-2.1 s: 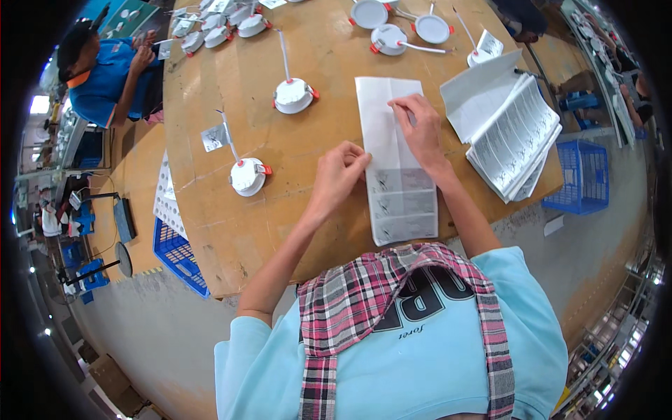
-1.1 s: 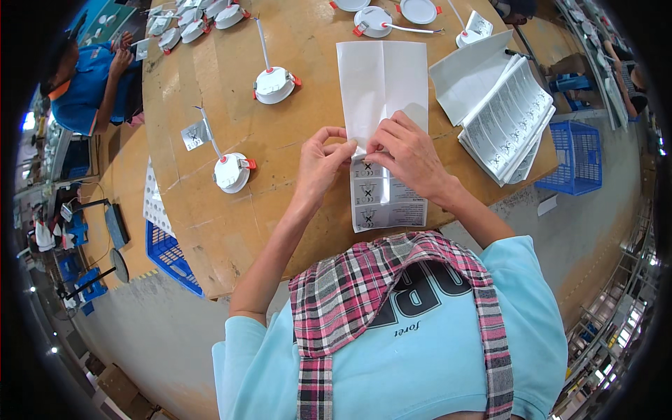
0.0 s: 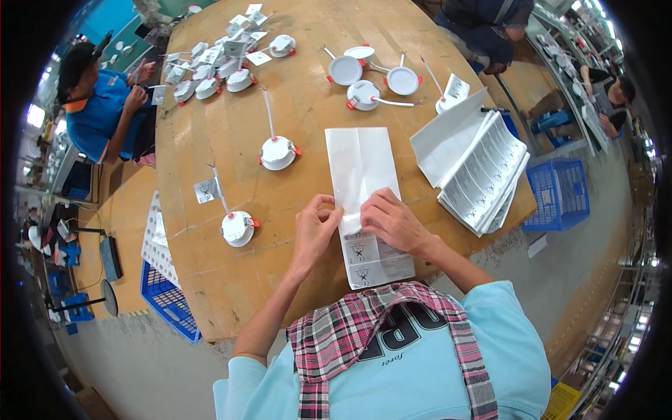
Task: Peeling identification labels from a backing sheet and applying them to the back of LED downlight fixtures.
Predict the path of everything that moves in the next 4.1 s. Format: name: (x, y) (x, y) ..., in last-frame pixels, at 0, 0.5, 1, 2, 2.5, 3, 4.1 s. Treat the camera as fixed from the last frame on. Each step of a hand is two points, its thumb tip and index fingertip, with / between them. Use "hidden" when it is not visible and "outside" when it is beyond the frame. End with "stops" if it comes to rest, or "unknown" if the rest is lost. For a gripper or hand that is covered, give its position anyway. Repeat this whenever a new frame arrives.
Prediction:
white label backing sheet: (368, 208) (382, 214) (389, 218) stops
silver printed label: (368, 228) (452, 153) (355, 187) (344, 186) (323, 194) (318, 186) (316, 183)
white LED downlight with red clips and cable: (278, 153) (278, 153) (278, 153) (278, 153) (278, 153) (278, 153) (314, 229)
left hand: (341, 212)/(335, 206) (353, 221)/(337, 202) (342, 185)/(345, 189) (290, 209)/(279, 183) (305, 196)/(305, 186) (299, 187)/(301, 182) (300, 183)/(304, 178)
right hand: (366, 228)/(369, 223) (469, 146)/(463, 144) (370, 183)/(367, 170) (351, 182)/(350, 181) (334, 191)/(337, 188) (328, 183)/(330, 178) (315, 176)/(324, 165)

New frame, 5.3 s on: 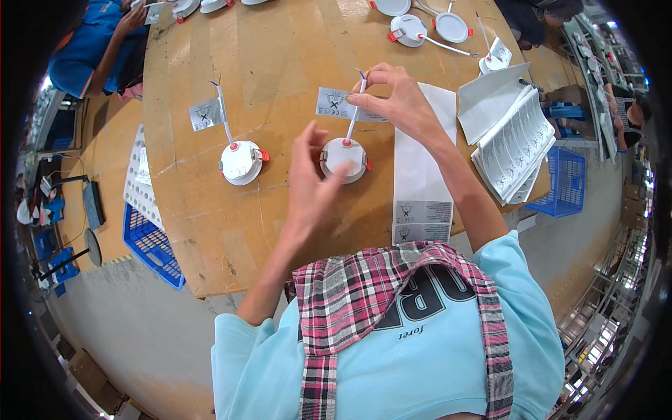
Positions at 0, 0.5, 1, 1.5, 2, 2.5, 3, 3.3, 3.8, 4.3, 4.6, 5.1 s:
silver printed label: (352, 105) (351, 122) (351, 119) (355, 103) stops
left hand: (344, 162)/(312, 126) (369, 105)/(381, 97) (363, 104)/(370, 105) (343, 91)/(351, 92) (339, 82)/(349, 85) (349, 123)/(355, 98) (345, 118)/(348, 105) (346, 118)/(349, 107) (335, 106)/(336, 104) (346, 95)/(352, 88) (341, 92)/(347, 82) (345, 92)/(350, 91)
right hand: (350, 105)/(359, 96) (357, 124)/(361, 114) (366, 119)/(374, 109) (373, 104)/(376, 100) (376, 102)/(379, 101) stops

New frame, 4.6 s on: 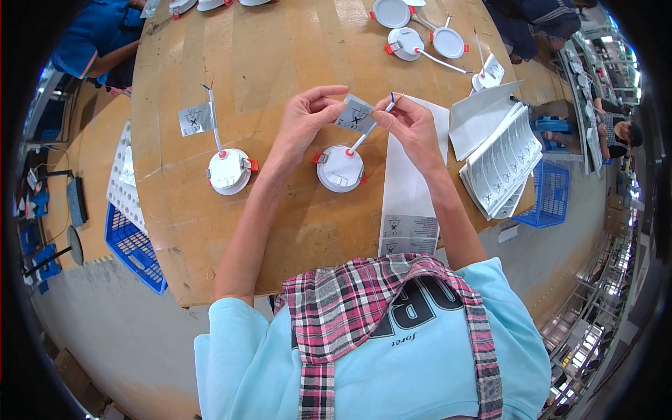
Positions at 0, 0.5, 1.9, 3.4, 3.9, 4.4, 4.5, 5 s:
silver printed label: (356, 114) (357, 114) (351, 112) (352, 111) (349, 112) (354, 104) (362, 103) (368, 123)
white LED downlight with red clips and cable: (339, 169) (340, 169) (335, 166) (337, 164) (328, 152) (337, 142) (342, 141) (348, 156)
left hand: (340, 103)/(346, 93) (345, 104)/(349, 102) (339, 102)/(343, 102) (332, 105)/(339, 97) (330, 106)/(337, 96) (335, 102)/(340, 82) (339, 102)/(343, 79) (339, 107)/(349, 82)
right hand: (375, 116)/(375, 114) (375, 114)/(375, 112) (370, 112)/(370, 111) (370, 112)/(371, 111) (369, 124)/(369, 121) (377, 112)/(387, 80) (370, 114)/(377, 92) (398, 156)/(405, 151)

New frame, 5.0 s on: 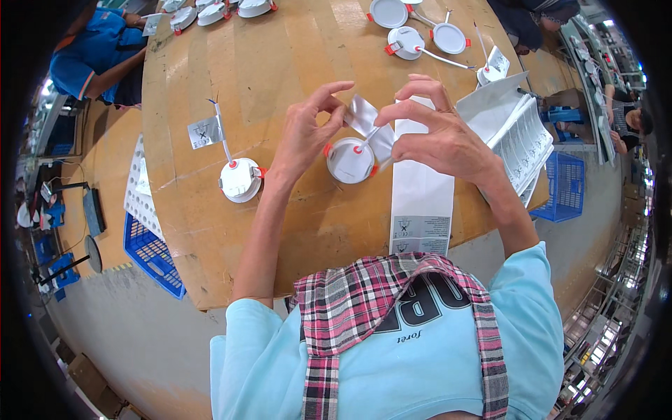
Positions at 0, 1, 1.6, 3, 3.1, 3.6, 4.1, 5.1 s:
silver printed label: (370, 126) (360, 135) (366, 120) (379, 124) (379, 123) (379, 120) (381, 119) (371, 122)
white LED downlight with red clips and cable: (351, 161) (353, 175) stops
left hand: (341, 112)/(349, 87) (366, 172)/(359, 148) (327, 107)/(338, 93) (367, 112)/(372, 115) (367, 112)/(372, 115) (366, 111)/(372, 112) (365, 110)/(372, 110) (363, 113)/(364, 111)
right hand: (401, 157)/(407, 152) (454, 115)/(456, 93) (398, 111)/(404, 102) (396, 132)/(404, 126) (396, 128)/(404, 125) (397, 120)/(403, 121) (398, 119)/(404, 121) (388, 116)/(393, 118)

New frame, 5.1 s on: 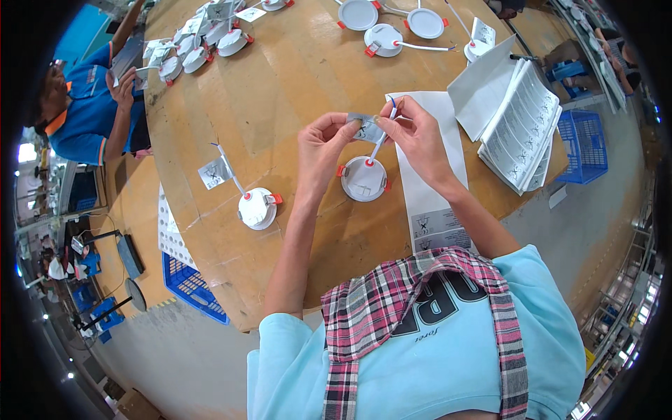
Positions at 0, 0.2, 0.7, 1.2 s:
silver printed label: (365, 129) (365, 126) (366, 134) (344, 124)
left hand: (355, 122)/(357, 120) (354, 122)/(356, 121) (351, 131)/(356, 132) (334, 120)/(340, 122)
right hand: (379, 120)/(386, 120) (377, 118)/(383, 117) (376, 132)/(374, 129) (365, 135)/(356, 110)

